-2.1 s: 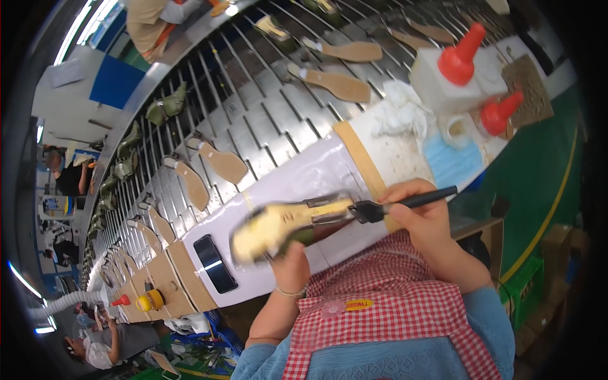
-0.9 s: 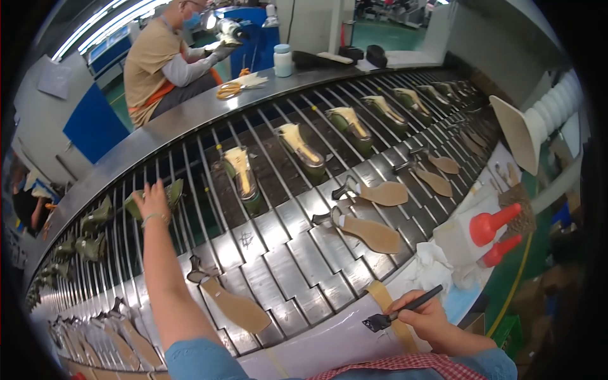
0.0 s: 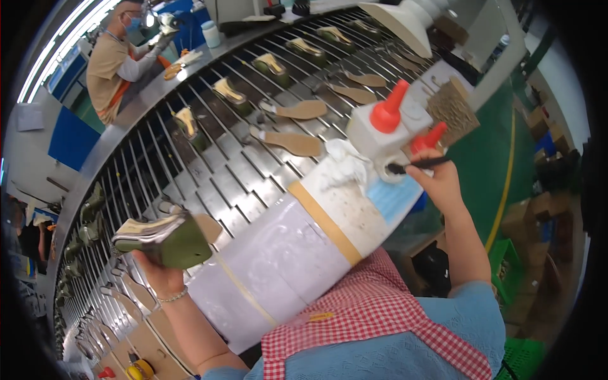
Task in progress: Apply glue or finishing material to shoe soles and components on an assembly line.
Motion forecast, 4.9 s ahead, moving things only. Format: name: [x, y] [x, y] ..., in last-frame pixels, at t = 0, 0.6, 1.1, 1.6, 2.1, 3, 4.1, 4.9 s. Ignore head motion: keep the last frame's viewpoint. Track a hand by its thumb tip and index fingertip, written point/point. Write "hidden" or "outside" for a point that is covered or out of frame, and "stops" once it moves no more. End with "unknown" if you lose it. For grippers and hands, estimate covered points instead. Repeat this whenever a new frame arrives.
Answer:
black glue brush: [418, 165] [405, 167] [416, 169] [415, 170] [390, 277] [388, 278] [378, 292] [408, 179]
green shoe on a last: [163, 237] [255, 270] [286, 274] [323, 282] [336, 283] [308, 293] [327, 305] [307, 301]
left hand: [132, 255]/[140, 228] [273, 273]/[246, 253] [312, 268]/[276, 246] [315, 278]/[298, 256] [333, 281]/[313, 267] [312, 290]/[295, 267] [319, 337]/[330, 285] [291, 321]/[303, 283]
right hand: [410, 171]/[414, 161] [400, 174]/[403, 167] [413, 168]/[410, 165] [427, 165]/[420, 171] [379, 290]/[376, 278] [389, 285]/[385, 272] [362, 306]/[364, 295] [401, 185]/[407, 176]

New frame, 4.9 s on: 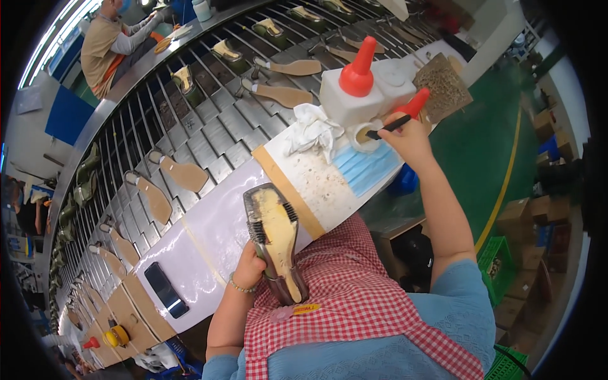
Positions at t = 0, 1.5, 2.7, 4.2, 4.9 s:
black glue brush: [389, 127] [364, 214] [320, 275] [292, 234] [285, 258]
green shoe on a last: [275, 240] [278, 239] [279, 253] [244, 277] [241, 279]
left hand: [258, 263]/[278, 230] [241, 231]/[286, 222] [249, 244]/[291, 234] [272, 295]/[225, 264] [271, 294]/[223, 263]
right hand: [382, 132]/[389, 125] [369, 217]/[360, 204] [306, 285]/[307, 273] [279, 241]/[282, 235] [274, 263]/[277, 255]

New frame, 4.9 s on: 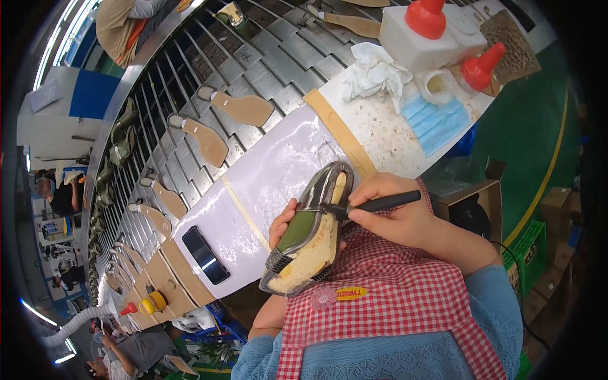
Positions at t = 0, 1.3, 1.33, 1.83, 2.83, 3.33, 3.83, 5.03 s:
black glue brush: [371, 204] [406, 174] [403, 172] [352, 140] [334, 142] [345, 207] [331, 187] [331, 172]
green shoe on a last: [308, 230] [262, 207] [257, 203] [142, 98] [190, 60] stops
green shoe on a last: [123, 148] [123, 148] [123, 148] [123, 148] [123, 148] [123, 148] [123, 148] [158, 129]
left hand: [341, 248]/[290, 211] [213, 213]/[259, 167] [205, 205]/[252, 163] [125, 104]/[133, 93] [161, 100]/[161, 97] [235, 159]/[232, 153] [223, 160]/[222, 157] [159, 152]/[141, 149]
right hand: [357, 210]/[360, 200] [369, 212]/[385, 171] [374, 204]/[386, 175] [337, 166]/[337, 147] [325, 153]/[313, 120] [334, 212]/[332, 194] [325, 187]/[324, 184] [328, 176]/[329, 165]

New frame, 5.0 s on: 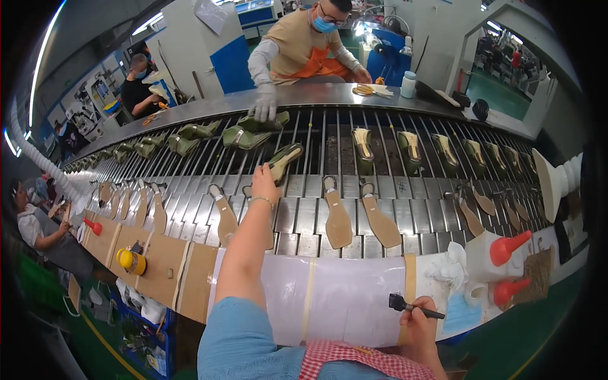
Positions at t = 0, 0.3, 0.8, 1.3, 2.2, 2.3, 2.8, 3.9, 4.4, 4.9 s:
black glue brush: [416, 308] [422, 306] [493, 299] [479, 295] [479, 301] [478, 300] [446, 357] [424, 373] [427, 354] [414, 369]
green shoe on a last: [283, 161] [279, 168] [272, 217] [298, 292] [328, 305] [330, 309] [362, 345] [346, 338] [359, 347] [360, 353]
left hand: [279, 183]/[268, 163] [268, 182]/[263, 160] [259, 181]/[271, 179] [312, 282]/[306, 271] [362, 330]/[351, 283] [363, 336]/[356, 288] [366, 348]/[372, 319] [361, 346]/[365, 315] [350, 371]/[374, 340] [351, 378]/[375, 349]
right hand: [414, 309]/[417, 303] [422, 305]/[424, 301] [486, 299]/[492, 295] [476, 298]/[482, 293] [488, 297]/[478, 302] [487, 296]/[478, 302] [444, 359]/[449, 348] outside/[414, 369] [420, 356]/[426, 345] [396, 374]/[404, 366]

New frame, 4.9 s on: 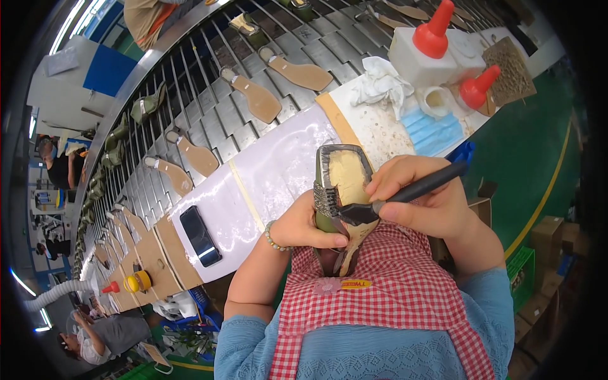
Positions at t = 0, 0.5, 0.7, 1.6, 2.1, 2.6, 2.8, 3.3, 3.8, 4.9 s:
black glue brush: [404, 195] [411, 191] [397, 213] [404, 216] [477, 139] [450, 104] [451, 101] [458, 112] [467, 121] [379, 268]
green shoe on a last: [343, 207] [346, 210] [342, 211] [340, 220] [328, 214] [311, 213] [309, 213] [292, 203] [311, 202] [318, 224]
left hand: [346, 242]/[356, 195] [346, 246]/[357, 201] [344, 248]/[354, 206] [340, 255]/[355, 215] [323, 250]/[338, 203] [304, 234]/[316, 205] [303, 234]/[315, 204] [281, 221]/[292, 185] [289, 186]/[314, 176] [310, 217]/[320, 195]
right hand: [384, 211]/[387, 195] [381, 207]/[391, 186] [370, 216]/[383, 200] [380, 231]/[384, 216] [462, 146]/[468, 135] [443, 110]/[449, 103] [443, 110]/[448, 102] [458, 108]/[456, 108] [478, 123]/[468, 119] [361, 279]/[366, 266]

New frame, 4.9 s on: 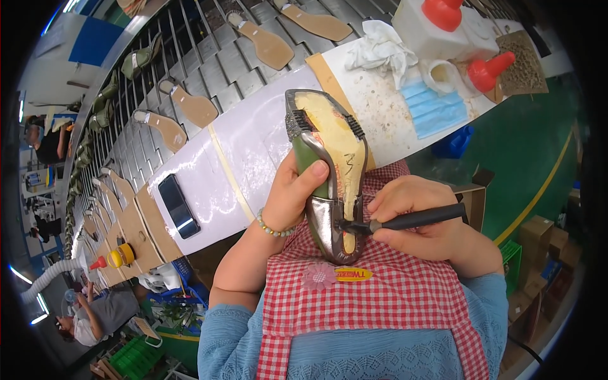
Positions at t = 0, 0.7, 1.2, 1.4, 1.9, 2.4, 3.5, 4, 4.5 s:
black glue brush: [401, 221] [424, 146] [361, 151] [357, 148] [349, 166] [371, 127] [328, 62] [335, 74] [470, 77]
green shoe on a last: [329, 173] [268, 174] [289, 190] [288, 191] [284, 195] [234, 143] hidden hidden hidden
green shoe on a last: [141, 59] [141, 59] [141, 59] [141, 59] [141, 59] [141, 59] [141, 59] [150, 61] [117, 96]
left hand: [323, 162]/[330, 143] [301, 180]/[273, 142] [319, 205]/[284, 167] [318, 208]/[275, 169] [313, 213]/[272, 172] [233, 154]/[227, 131] [161, 37]/[157, 25] [146, 81]/[138, 68] [94, 119]/[106, 95]
right hand: [380, 235]/[387, 219] [417, 150]/[418, 134] [344, 159]/[345, 149] [341, 154]/[343, 145] [332, 173]/[331, 163] [357, 133]/[360, 122] [321, 65]/[326, 63] [333, 79]/[332, 71] [456, 79]/[465, 73]

